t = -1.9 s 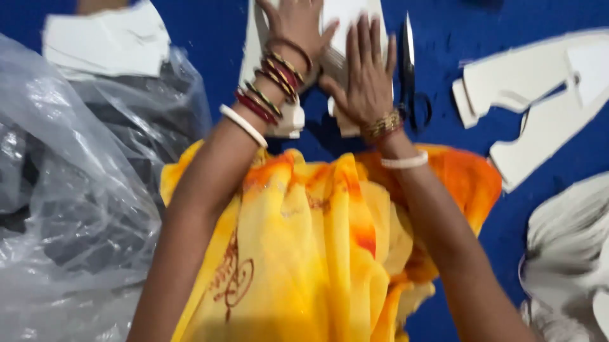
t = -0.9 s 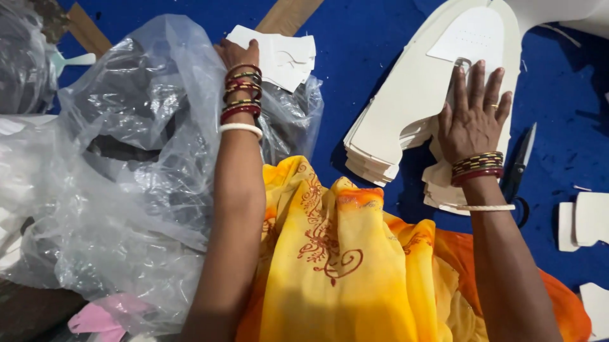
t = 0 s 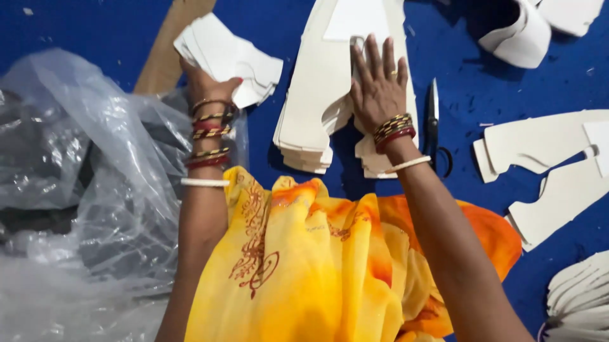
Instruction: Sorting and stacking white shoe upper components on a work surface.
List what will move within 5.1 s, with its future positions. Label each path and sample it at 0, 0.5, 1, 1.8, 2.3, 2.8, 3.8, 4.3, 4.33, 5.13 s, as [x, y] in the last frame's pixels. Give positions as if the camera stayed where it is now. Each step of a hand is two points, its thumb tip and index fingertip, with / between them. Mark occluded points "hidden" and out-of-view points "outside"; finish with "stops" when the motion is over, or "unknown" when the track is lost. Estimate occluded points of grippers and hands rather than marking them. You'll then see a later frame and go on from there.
small stack of white side panels: [230, 61] [279, 49] stops
white shoe side panel: [225, 53] [172, 12] [217, 48] [231, 60] stops
white shoe side panel: hidden hidden hidden outside outside [308, 67] [322, 81] [319, 85] stops
left hand: [241, 79]/[182, 51] [190, 49]/[148, 9] [223, 71]/[186, 32] outside outside [271, 93]/[301, 81] [315, 88]/[309, 53] [312, 89]/[307, 55] stops
right hand: [352, 83]/[355, 44] [351, 83]/[353, 46] [352, 81]/[353, 42] [349, 79]/[351, 36] [353, 82]/[354, 41] [379, 66]/[335, 72] [365, 81]/[369, 50] stops

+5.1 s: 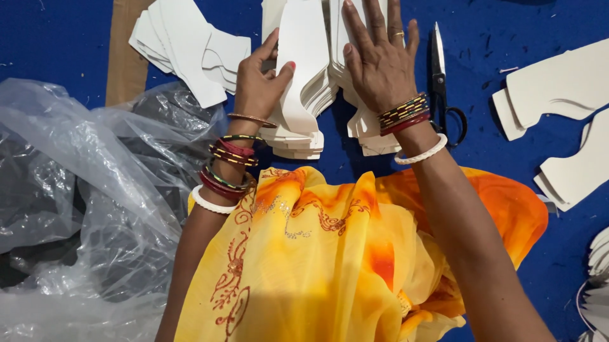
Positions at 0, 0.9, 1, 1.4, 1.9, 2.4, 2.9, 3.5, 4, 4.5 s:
white shoe side panel: [302, 55] [294, 78] [293, 77] [292, 79] [303, 58] stops
cream U-shaped shoe upper: [569, 100] [569, 100] [569, 100] [569, 100] [569, 100] [569, 100] [569, 100] outside outside outside
left hand: [293, 66]/[278, 27] [289, 126]/[286, 100] [288, 124]/[286, 102] [286, 119]/[288, 104] [302, 98]/[290, 71] [329, 99]/[292, 43] [335, 75]/[310, 23] [373, 79]/[355, 23] [363, 59]/outside [344, 50]/outside
right hand: [348, 48]/[346, 7] [318, 49]/[321, 40] [319, 51]/[321, 42] [322, 59]/[318, 45] unknown

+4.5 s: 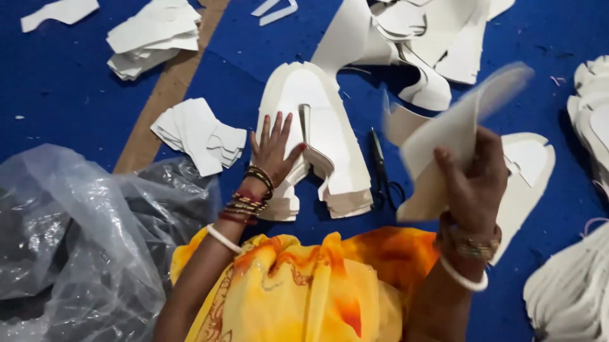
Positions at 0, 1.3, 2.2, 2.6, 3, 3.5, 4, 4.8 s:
white shoe side panel: [198, 133] [188, 133] [180, 127] [234, 83] [275, 154] [321, 144] [306, 147] [297, 146]
cream U-shaped shoe upper: [452, 133] [257, 143] stops
white shoe side panel: hidden hidden [170, 137] [180, 138] [179, 148] stops
left hand: [305, 147]/[289, 113] [193, 148]/[174, 151] [182, 150]/[184, 147] [176, 156]/[171, 151] [243, 157]/[258, 153] [283, 179]/[237, 126] [280, 176]/[234, 138] [270, 145]/[279, 117]
right hand: [445, 147]/[477, 131] [342, 143]/[345, 126] [184, 164]/[192, 141] [248, 88]/[248, 72] [314, 186]/[315, 155] [335, 156]/[332, 147] [324, 155]/[330, 142] [319, 154]/[324, 141]

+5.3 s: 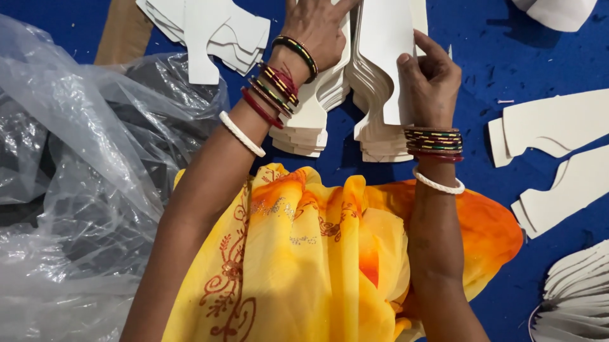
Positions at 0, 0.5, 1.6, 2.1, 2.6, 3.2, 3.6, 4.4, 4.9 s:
white shoe side panel: [386, 46] [388, 45] [390, 55] [394, 57] [410, 14] stops
white shoe side panel: [205, 27] [205, 27] [205, 27] [205, 27] [205, 27] outside outside outside outside
right hand: [402, 54]/[414, 34] [399, 55]/[413, 32] [397, 89]/[393, 72] [391, 90]/[393, 73] [358, 40]/outside [368, 16]/outside [376, 17]/outside [375, 19]/outside [372, 19]/outside

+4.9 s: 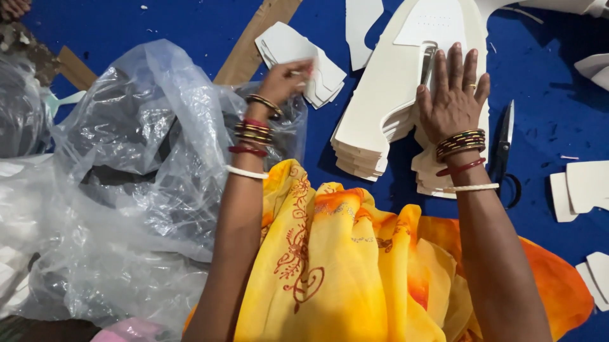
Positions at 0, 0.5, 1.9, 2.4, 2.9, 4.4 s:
white shoe side panel: [301, 57] [298, 55] [505, 125] [376, 89] [400, 92] [396, 93]
left hand: [305, 72]/[309, 60] [328, 91]/[325, 73] [421, 165]/[422, 137] [355, 89]/[355, 73] [374, 94]/[378, 61] [379, 95]/[381, 66]
right hand: [421, 90]/[440, 53] [419, 90]/[438, 53] [483, 131]/[477, 107] [419, 123]/[436, 97] [427, 99]/[441, 65] [417, 89]/[428, 52]

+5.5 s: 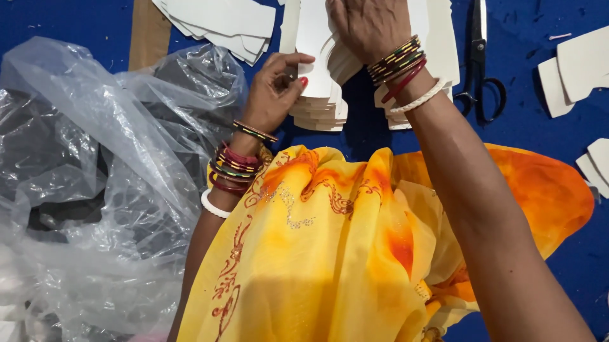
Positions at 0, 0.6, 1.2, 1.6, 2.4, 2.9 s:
white shoe side panel: [316, 38] [317, 40] [334, 16] stops
cream U-shaped shoe upper: [585, 74] [585, 74] [585, 74] [585, 74] outside outside
left hand: [305, 82]/[310, 59] [310, 85]/[299, 82] [357, 53]/outside outside outside [275, 34]/outside

